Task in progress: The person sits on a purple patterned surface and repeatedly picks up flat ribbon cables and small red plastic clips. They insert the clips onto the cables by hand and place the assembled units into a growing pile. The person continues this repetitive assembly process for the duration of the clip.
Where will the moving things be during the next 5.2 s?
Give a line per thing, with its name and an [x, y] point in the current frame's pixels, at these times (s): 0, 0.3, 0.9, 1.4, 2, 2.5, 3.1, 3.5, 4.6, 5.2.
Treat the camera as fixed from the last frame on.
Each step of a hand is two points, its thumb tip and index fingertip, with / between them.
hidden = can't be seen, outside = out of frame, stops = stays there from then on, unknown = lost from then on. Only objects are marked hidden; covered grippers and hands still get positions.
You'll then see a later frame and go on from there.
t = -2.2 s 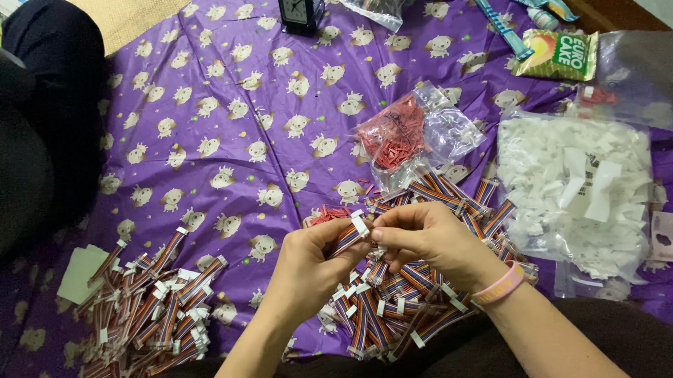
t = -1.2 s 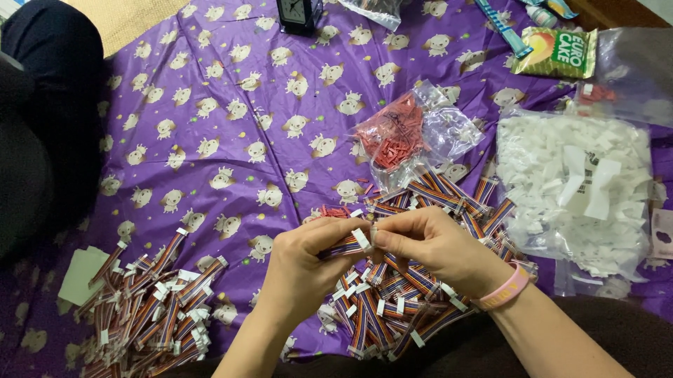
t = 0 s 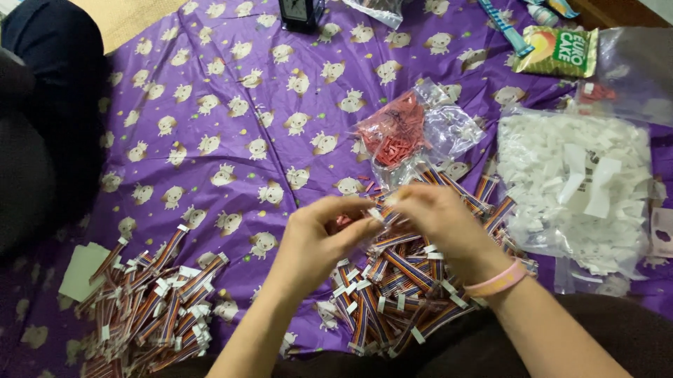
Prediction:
striped ribbon cable with white connector: [360, 222] [348, 174] [330, 201] [341, 235] [341, 246] [349, 252] [352, 253] [350, 254] [347, 243] [344, 251]
bunch of striped ribbon cables: [397, 218] [448, 174] [425, 208] [402, 217] [398, 233] [412, 223] [410, 238] [413, 239] [414, 237] [413, 247]
left hand: [379, 229]/[376, 211] [350, 183]/[352, 175] [340, 218]/[339, 213] [362, 242]/[367, 235] [369, 251]/[372, 230] [354, 255]/[368, 221] [362, 255]/[373, 219] [353, 255]/[375, 218] [376, 262]/[370, 232] [373, 256]/[376, 239]
right hand: [385, 205]/[378, 214] [435, 185]/[439, 175] [412, 224]/[422, 222] [369, 231]/[372, 226] [370, 241]/[361, 242] [373, 226]/[378, 224] [375, 239]/[380, 256] [375, 241]/[399, 260] [376, 239]/[372, 257] [372, 250]/[364, 261]

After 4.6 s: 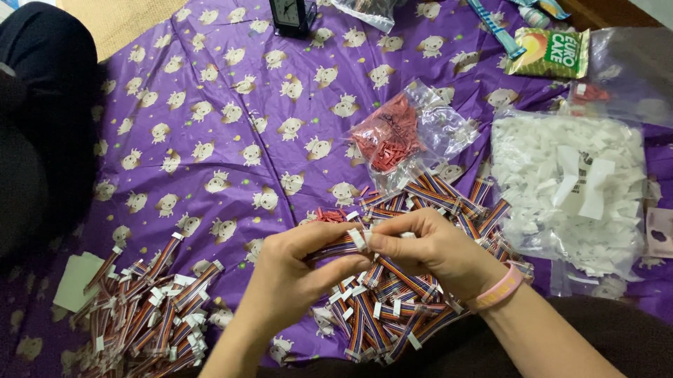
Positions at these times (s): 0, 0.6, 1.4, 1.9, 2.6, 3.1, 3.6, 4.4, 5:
striped ribbon cable with white connector: [339, 247] [336, 255] [292, 209] [306, 227] [315, 221] [313, 213] [332, 218] [335, 236] [338, 237]
bunch of striped ribbon cables: [406, 239] [406, 250] [472, 172] [418, 216] [425, 212] [419, 219] [444, 193] [410, 216] [411, 218]
left hand: [367, 266]/[361, 235] [365, 260]/[368, 241] [307, 209]/[311, 223] [310, 239]/[308, 237] [320, 235]/[317, 229] [325, 228]/[329, 207] [364, 233]/[367, 227] [354, 243]/[363, 214] [364, 239]/[370, 212]
right hand: [367, 241]/[364, 260] [364, 253]/[356, 263] [440, 168]/[439, 168] [414, 226]/[416, 224] [426, 222]/[426, 228] [418, 233]/[411, 222] [409, 212]/[396, 203] [368, 229]/[363, 233] [373, 228]/[361, 230]

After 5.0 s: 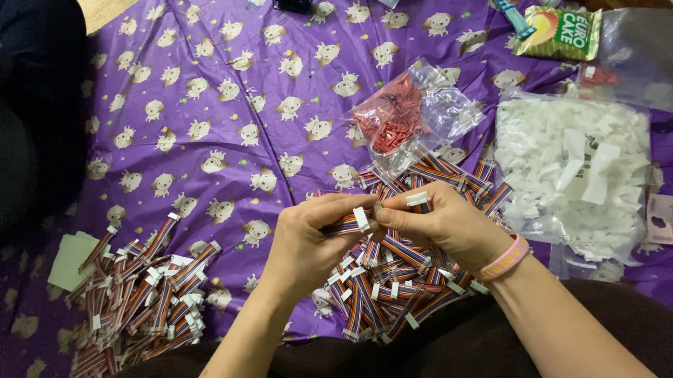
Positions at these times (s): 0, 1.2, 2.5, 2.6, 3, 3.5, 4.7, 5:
striped ribbon cable with white connector: [343, 225] [345, 230] [318, 223] [315, 221] [318, 222] [320, 223] [330, 201] [342, 210]
bunch of striped ribbon cables: [419, 206] [414, 220] [370, 219] [373, 210] [399, 200] [397, 211] [404, 191] [406, 186]
left hand: [369, 227]/[377, 199] [380, 244]/[372, 229] [312, 234]/[311, 224] [312, 231]/[310, 218] [312, 234]/[310, 222] [316, 235]/[310, 223] [349, 216]/[349, 195] [361, 221]/[357, 201]
right hand: [379, 215]/[366, 218] [378, 234]/[365, 238] [363, 229]/[362, 210] [374, 216]/[366, 205] [408, 206]/[393, 200] [400, 219]/[386, 214] [376, 203]/[376, 197] [372, 203]/[367, 195]

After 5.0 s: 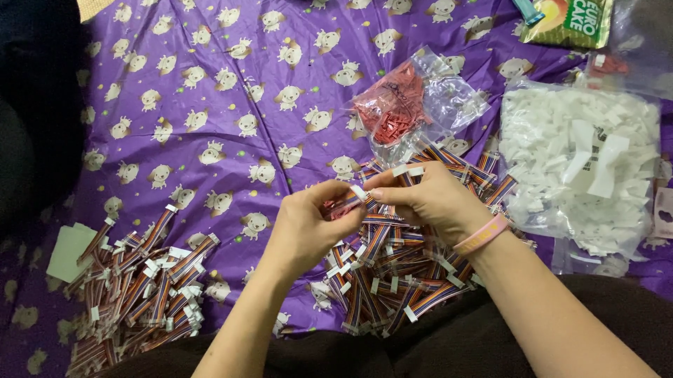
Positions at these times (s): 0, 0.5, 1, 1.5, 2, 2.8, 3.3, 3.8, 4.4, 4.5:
striped ribbon cable with white connector: [343, 205] [339, 205] [341, 204] [339, 213] [339, 213] [306, 183] [316, 215] [316, 209] [331, 187] [339, 193]
bunch of striped ribbon cables: [408, 181] [400, 192] [402, 192] [402, 198] [406, 202] [499, 151] [434, 185] [431, 178] [409, 184] [405, 185]
left hand: [362, 216]/[358, 196] [354, 213]/[356, 188] [357, 210]/[361, 182] [361, 210]/[362, 193] [374, 218]/[372, 200] [327, 182]/[322, 202] [319, 224]/[313, 219] [313, 220]/[310, 211] [344, 193]/[350, 184] [356, 200]/[356, 185]
right hand: [373, 198]/[368, 189] [365, 196]/[364, 206] [365, 194]/[360, 212] [362, 199]/[354, 211] [367, 210]/[360, 224] [466, 123]/[487, 137] [429, 197]/[429, 180] [429, 184]/[427, 165] [373, 190]/[373, 196] [369, 192]/[368, 204]

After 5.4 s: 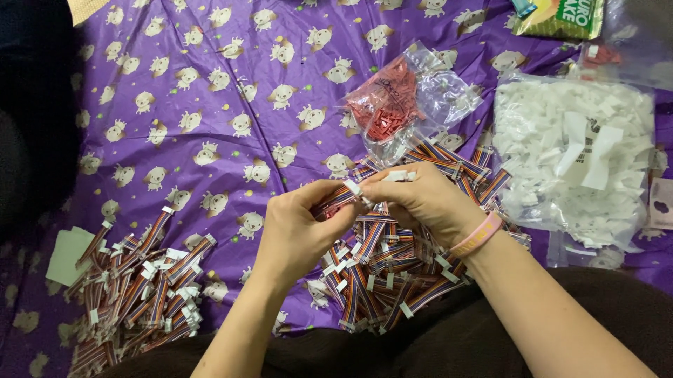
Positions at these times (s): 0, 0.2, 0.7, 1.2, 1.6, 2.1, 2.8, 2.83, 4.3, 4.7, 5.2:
striped ribbon cable with white connector: [335, 200] [338, 205] [337, 204] [330, 204] [334, 210] [333, 210] [337, 193] [338, 194] [361, 199] [363, 198] [345, 191]
bunch of striped ribbon cables: [400, 182] [401, 181] [404, 186] [403, 185] [400, 196] [401, 200] [480, 157] [480, 157] [455, 148] [448, 154] [430, 155]
left hand: [354, 212]/[352, 192] [348, 216]/[352, 192] [352, 207]/[357, 181] [356, 215]/[354, 180] [353, 212]/[357, 195] [361, 210]/[362, 197] [369, 203]/[356, 197] [371, 206]/[362, 202] [392, 212]/[398, 203] [392, 207]/[376, 213] [376, 199]/[382, 205]
right hand: [362, 192]/[361, 196] [363, 197]/[360, 187] [363, 194]/[360, 200] [364, 191]/[359, 197] [358, 199]/[351, 206] [362, 205]/[350, 210] [461, 107]/[470, 128] [462, 107]/[471, 125] [439, 115]/[462, 68] [429, 124]/[473, 61] [394, 155]/[385, 163]

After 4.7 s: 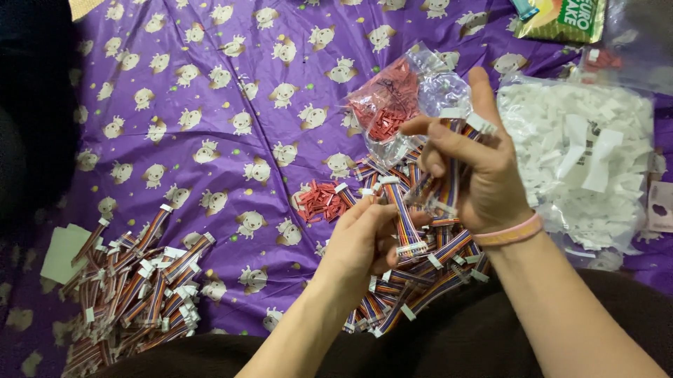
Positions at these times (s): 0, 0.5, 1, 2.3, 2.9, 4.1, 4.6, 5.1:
striped ribbon cable with white connector: [366, 202] [349, 195] [328, 190] [327, 191] [352, 210] [341, 202] [337, 203] [336, 206]
bunch of striped ribbon cables: [452, 160] [434, 160] [421, 175] [406, 177] [408, 174] [406, 179] stops
left hand: [395, 211]/[379, 217] [380, 203]/[385, 209] [354, 197]/[352, 214] [344, 208]/[346, 204] [361, 209]/[375, 191] [363, 209]/[362, 186] [366, 209]/[360, 183] [358, 204]/[360, 183]
right hand: [435, 129]/[478, 67] [398, 159]/[388, 167] [383, 192]/[372, 193] [375, 195]/[381, 204] [373, 191]/[378, 190] [365, 200]/[369, 189] [365, 193]/[374, 205] [368, 190]/[372, 200]

